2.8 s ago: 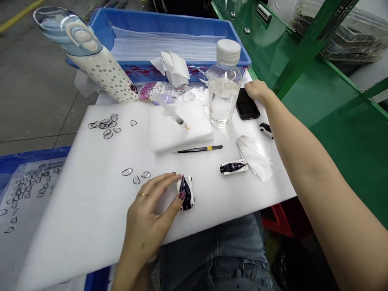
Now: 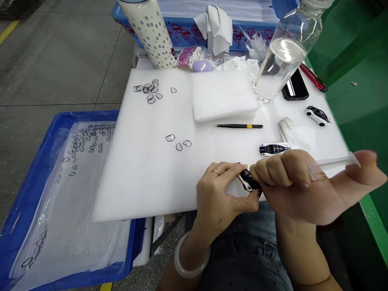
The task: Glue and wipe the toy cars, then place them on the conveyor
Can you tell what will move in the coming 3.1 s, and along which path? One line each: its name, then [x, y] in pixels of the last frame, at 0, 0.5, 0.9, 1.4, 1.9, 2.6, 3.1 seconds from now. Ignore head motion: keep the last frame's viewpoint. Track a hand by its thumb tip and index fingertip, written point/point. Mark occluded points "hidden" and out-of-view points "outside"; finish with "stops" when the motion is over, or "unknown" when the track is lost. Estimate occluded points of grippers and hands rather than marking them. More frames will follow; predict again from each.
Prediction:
black and white toy car: [249, 181] [249, 181] [249, 182] [248, 186] [236, 170] [234, 166] [234, 166]
glue syringe: [306, 171] [308, 172] [312, 178] [252, 52] [231, 83] stops
white wiping tissue: [298, 135] [298, 135] [298, 135] [298, 135] [296, 147] [314, 140] hidden
left hand: [250, 189]/[246, 168] [251, 188]/[248, 169] [251, 188]/[248, 168] [245, 194]/[247, 173] [236, 177]/[239, 160] [213, 116]/[203, 84] [203, 115]/[182, 83]
right hand: [349, 157]/[304, 186] outside/[306, 187] unknown

